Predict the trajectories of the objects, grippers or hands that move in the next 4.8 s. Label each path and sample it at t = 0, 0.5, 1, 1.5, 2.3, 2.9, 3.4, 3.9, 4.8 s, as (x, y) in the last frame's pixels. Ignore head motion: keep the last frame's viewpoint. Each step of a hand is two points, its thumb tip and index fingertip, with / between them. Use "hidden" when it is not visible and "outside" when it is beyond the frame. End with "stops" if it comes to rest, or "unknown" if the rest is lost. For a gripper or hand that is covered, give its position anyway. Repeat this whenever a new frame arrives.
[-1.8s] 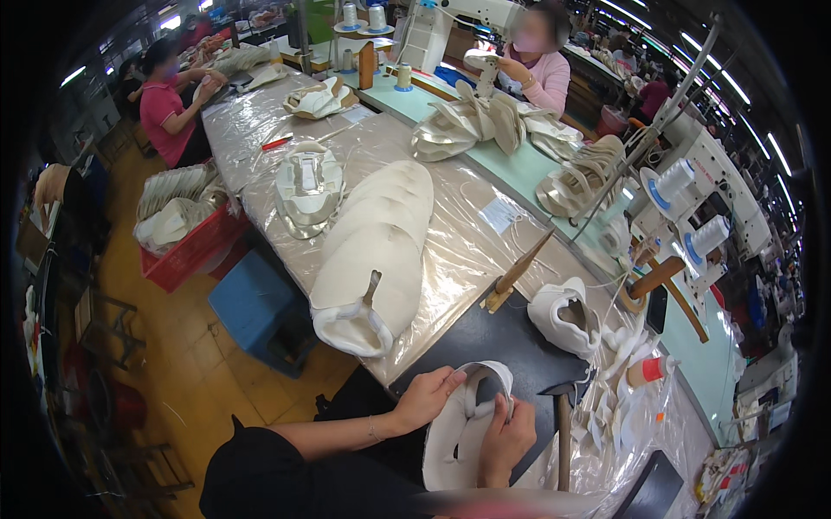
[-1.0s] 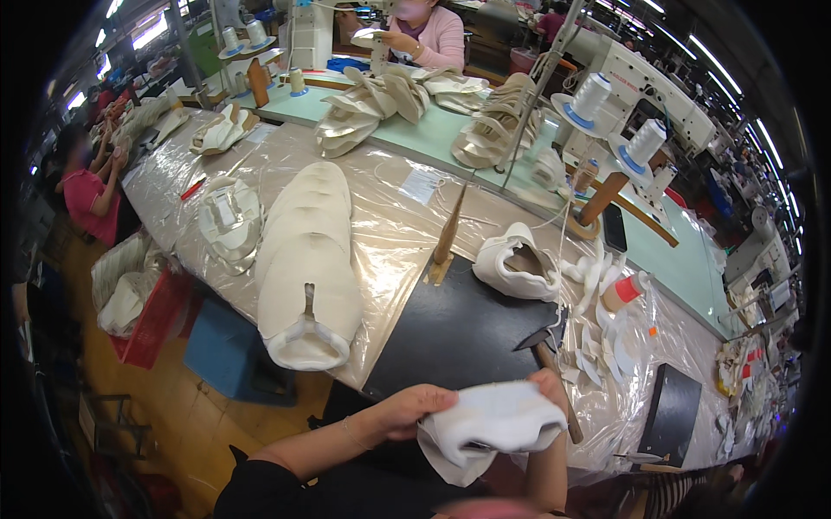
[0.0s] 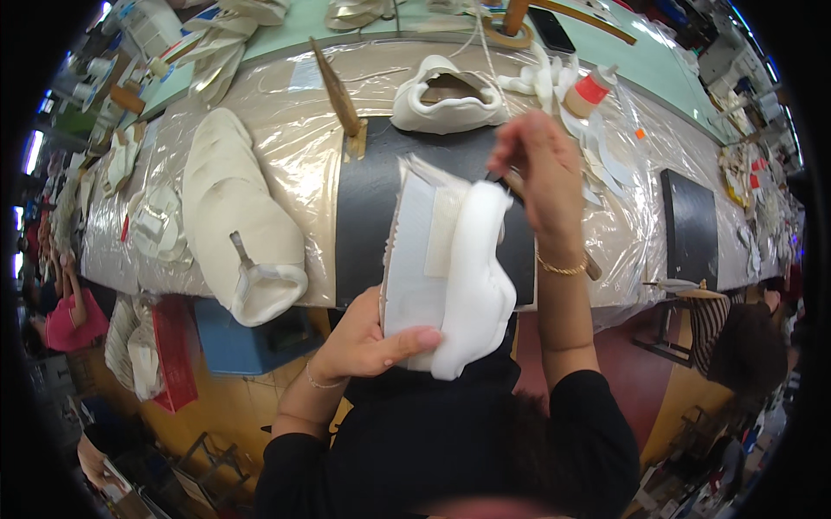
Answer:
white shoe upper with padded collar: (444, 266) (430, 219) (394, 205) (409, 215) (407, 210) (411, 213) (416, 215) (422, 227) (429, 230)
cream backing paper strip: (441, 234) (424, 189) (362, 164) (414, 179) hidden hidden hidden hidden hidden
left hand: (435, 338)/(443, 283) (435, 272)/(444, 238) (433, 259)/(429, 230) (459, 259)/(455, 236) (454, 241)/(452, 221) (457, 232)/(454, 212) (469, 247)/(465, 222) (474, 260)/(472, 239) (478, 270)/(477, 247)
right hand: (525, 114)/(491, 139) (485, 213)/(471, 207) (438, 282)/(482, 195) (467, 236)/(476, 205) (466, 231)/(475, 194) (462, 227)/(482, 181) (474, 227)/(479, 193) (465, 256)/(474, 179) (480, 263)/(482, 189)

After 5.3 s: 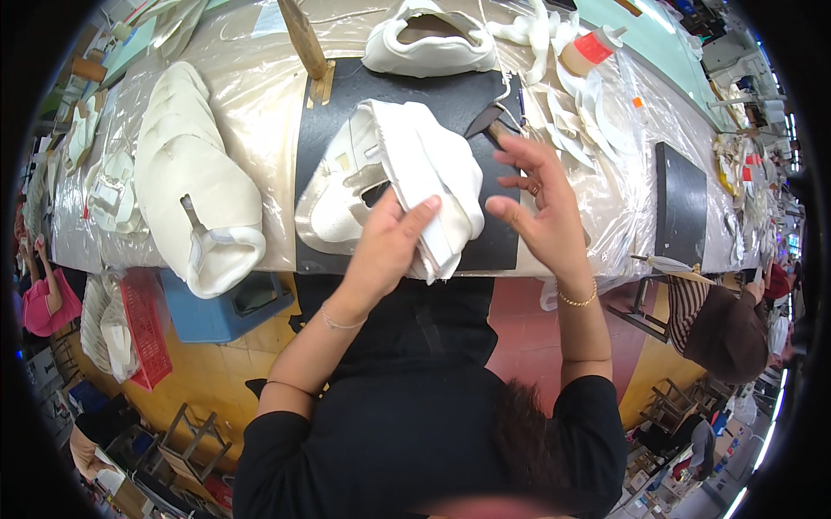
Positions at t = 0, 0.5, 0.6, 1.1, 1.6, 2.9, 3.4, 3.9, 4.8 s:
white shoe upper with padded collar: (393, 182) (388, 175) (385, 173) (385, 172) (383, 173) (390, 178) (393, 176) (395, 202) (393, 242)
cream backing paper strip: hidden hidden hidden hidden hidden (470, 213) (473, 261) (619, 121) hidden
left hand: (434, 198)/(439, 180) (417, 184)/(424, 160) (437, 208)/(425, 162) (431, 197)/(420, 148) (430, 195)/(423, 154) (457, 221)/(443, 172) (461, 212)/(442, 174) (443, 216)/(448, 211) (390, 202)/(392, 185)
right hand: (479, 208)/(499, 141) (443, 215)/(460, 179) (442, 206)/(456, 179) (449, 190)/(452, 166) (459, 188)/(460, 170) (480, 209)/(494, 199) (466, 268)/(483, 261) (606, 148)/(619, 135) (407, 201)/(420, 171)

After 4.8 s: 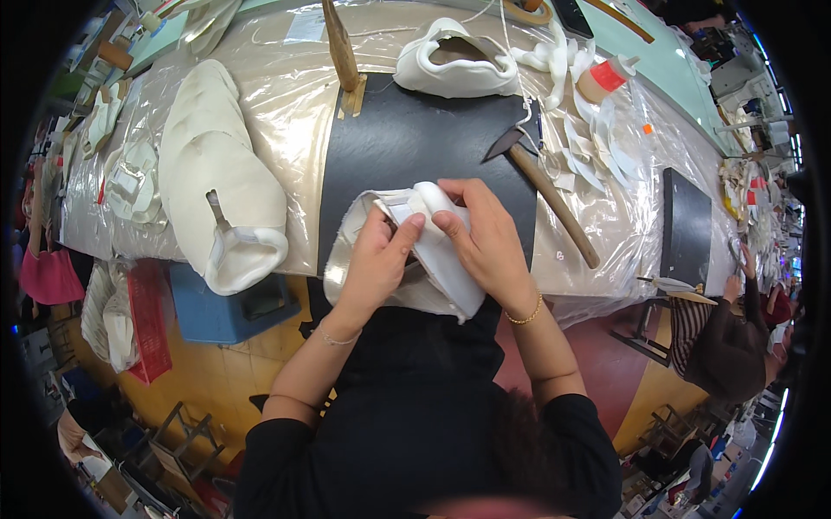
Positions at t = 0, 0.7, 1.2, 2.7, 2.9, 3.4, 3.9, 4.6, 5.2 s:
white shoe upper with padded collar: (415, 253) (422, 256) (425, 258) (438, 257) stops
cream backing paper strip: (418, 208) hidden hidden (473, 235) (467, 230) (470, 233) (471, 234) (476, 243) (480, 240)
left hand: (416, 214)/(417, 199) (447, 231)/(441, 217) (456, 231)/(446, 219) (461, 230)/(454, 206) (456, 225)/(449, 209) (457, 227)/(452, 209) (456, 227)/(451, 207) (462, 240)/(454, 216) (465, 238)/(458, 218)
right hand: (432, 214)/(445, 187) (455, 204)/(458, 199) (452, 207)/(462, 199) (481, 210)/(472, 230) (472, 229)/(473, 222) (484, 225)/(481, 242) (486, 224)/(474, 240) (468, 208)/(468, 195) (473, 198)/(468, 197)

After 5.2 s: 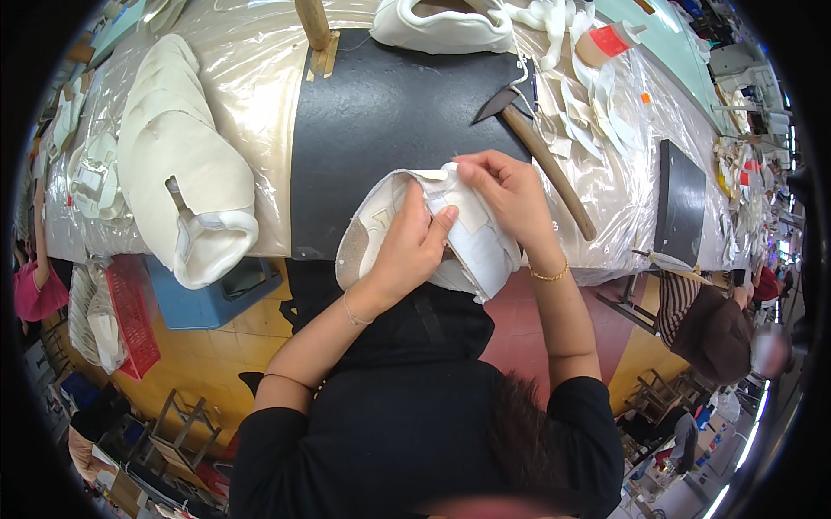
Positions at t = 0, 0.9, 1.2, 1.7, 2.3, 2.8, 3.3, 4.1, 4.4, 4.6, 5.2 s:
white shoe upper with padded collar: (426, 234) (428, 228) (426, 227) (428, 223) (426, 222) (423, 224) (424, 223) (437, 223) (435, 226) (423, 224) (392, 178)
cream backing paper strip: (470, 210) (464, 183) (462, 182) (459, 173) (460, 174) (469, 177) (483, 181) hidden hidden hidden hidden
left hand: (453, 209)/(444, 186) (455, 182)/(446, 173) (454, 181)/(443, 169) (447, 177)/(441, 163) (448, 176)/(441, 162) (454, 180)/(444, 165) (461, 187)/(444, 171) (460, 180)/(454, 170) (441, 182)/(448, 174) (413, 174)/(421, 165) (350, 139)/(372, 127)
right hand: (462, 164)/(456, 162) (490, 223)/(491, 216) (493, 223)/(491, 210) (482, 192)/(483, 180) (471, 193)/(478, 181) (493, 172)/(499, 175) (492, 183)/(501, 182) (765, 278)/(765, 281) (578, 176)/(593, 145) (514, 203)/(526, 161) (431, 216)/(424, 182)

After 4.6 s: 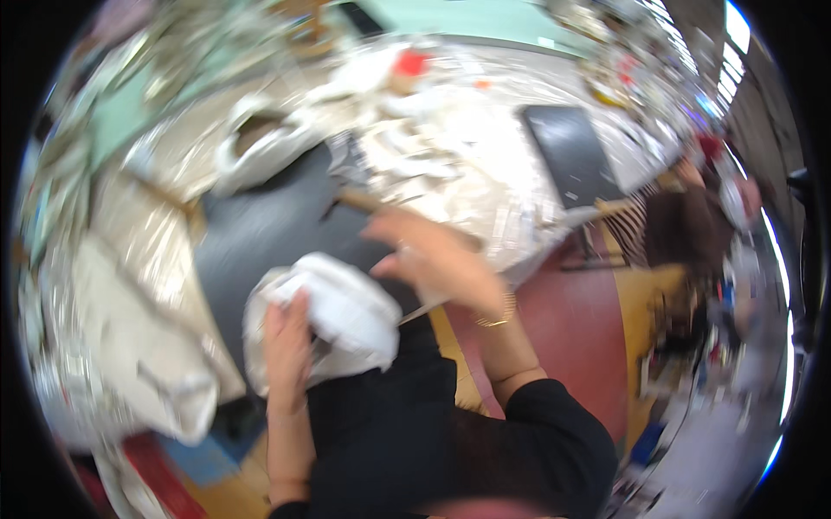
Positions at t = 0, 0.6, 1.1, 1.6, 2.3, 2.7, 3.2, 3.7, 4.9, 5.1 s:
white shoe upper with padded collar: (325, 322) (277, 303) (295, 277) (290, 279) (255, 282) (261, 275) (267, 282) (270, 278) (281, 287) (278, 288)
left hand: (296, 288)/(302, 275) (232, 290)/(249, 267) (267, 351)/(266, 333) (291, 358)/(278, 333) (311, 299)/(301, 303) (317, 300)/(311, 289) (312, 323)/(311, 307) (326, 330)/(320, 316) (343, 352)/(342, 339) (342, 353)/(340, 336)
right hand: (384, 267)/(375, 227) (312, 320)/(305, 291) (326, 276)/(307, 248) (349, 250)/(315, 238) (328, 270)/(322, 256) (330, 274)/(326, 252) (331, 304)/(321, 284) (335, 318)/(330, 299) (356, 357)/(371, 314) (360, 351)/(372, 316)

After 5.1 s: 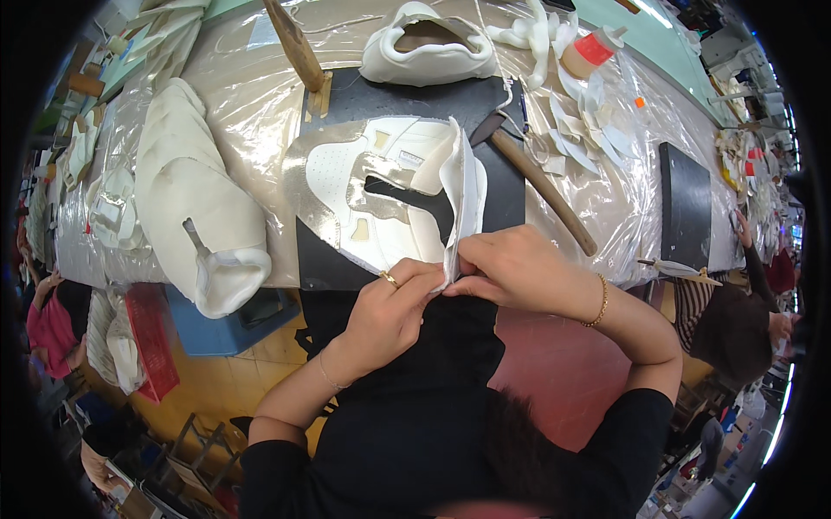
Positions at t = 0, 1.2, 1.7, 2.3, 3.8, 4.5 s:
white shoe upper with padded collar: (393, 197) (397, 214) (392, 209) (397, 210) (410, 270) (374, 245)
dark thread snips on a white cord: (522, 106) (522, 106) (522, 106) (522, 106) (535, 118) (446, 260)
left hand: (429, 291)/(440, 274) (421, 317)/(433, 301) (419, 306)/(423, 298) (404, 265)/(415, 263) (414, 278)/(392, 215) (391, 232)/(390, 220)
right hand: (451, 297)/(478, 267) (454, 314)/(474, 308) (450, 298)/(483, 301) (547, 224)/(544, 246) (531, 100)/(538, 103) (441, 269)/(436, 235)

